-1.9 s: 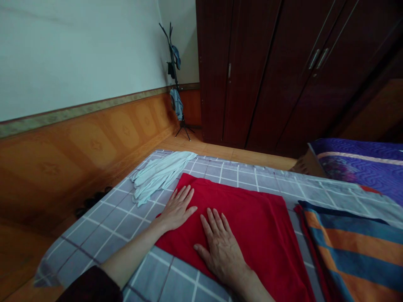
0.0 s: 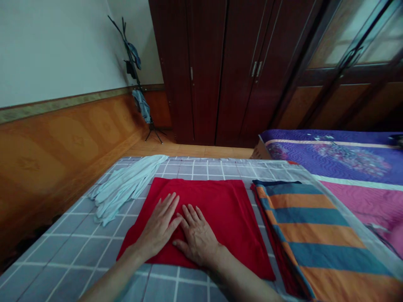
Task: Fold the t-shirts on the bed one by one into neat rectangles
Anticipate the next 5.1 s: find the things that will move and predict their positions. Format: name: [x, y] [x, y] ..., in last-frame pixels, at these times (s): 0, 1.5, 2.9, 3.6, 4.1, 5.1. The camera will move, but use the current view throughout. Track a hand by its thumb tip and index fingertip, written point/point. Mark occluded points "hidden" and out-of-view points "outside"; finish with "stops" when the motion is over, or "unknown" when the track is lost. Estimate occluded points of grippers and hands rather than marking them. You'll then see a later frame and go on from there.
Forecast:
red t-shirt: [198, 220] hidden [152, 218] [157, 214] [160, 215] [163, 217]
left hand: [176, 217]/[177, 197] [189, 219]/[188, 200] unknown

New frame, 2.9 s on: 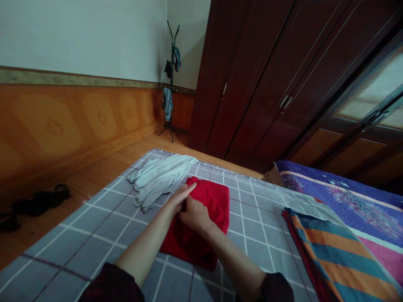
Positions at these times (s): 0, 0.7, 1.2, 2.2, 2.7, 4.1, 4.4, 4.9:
red t-shirt: [201, 220] [199, 217] [199, 218] [200, 221] [201, 221] [217, 252] [213, 245] [213, 245]
right hand: [187, 211]/[186, 203] [208, 253]/[199, 247] [217, 265]/[201, 247] [231, 270]/[223, 258] [232, 271]/[222, 264] [272, 300]/[261, 291] [219, 293]/[213, 263] outside/[206, 259]

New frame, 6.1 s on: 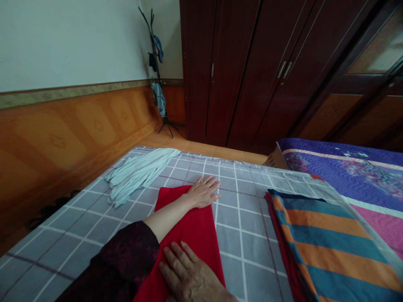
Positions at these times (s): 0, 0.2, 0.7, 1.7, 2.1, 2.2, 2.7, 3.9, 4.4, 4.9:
left hand: [219, 195]/[219, 182] [224, 195]/[222, 179] [226, 216]/[226, 194] [229, 240]/[234, 210] [219, 195]/[219, 179] [219, 191]/[217, 175] [198, 194]/[199, 180] [192, 230]/[195, 204] [175, 227]/[177, 202] [181, 269]/[185, 226]
right hand: outside/[159, 265] outside/[160, 265] [164, 299]/[162, 264] [166, 277]/[159, 263] [167, 276]/[161, 262] [167, 275]/[161, 263] [166, 274]/[161, 263] [178, 261]/[197, 222] [186, 250]/[201, 220] [187, 249]/[200, 220]

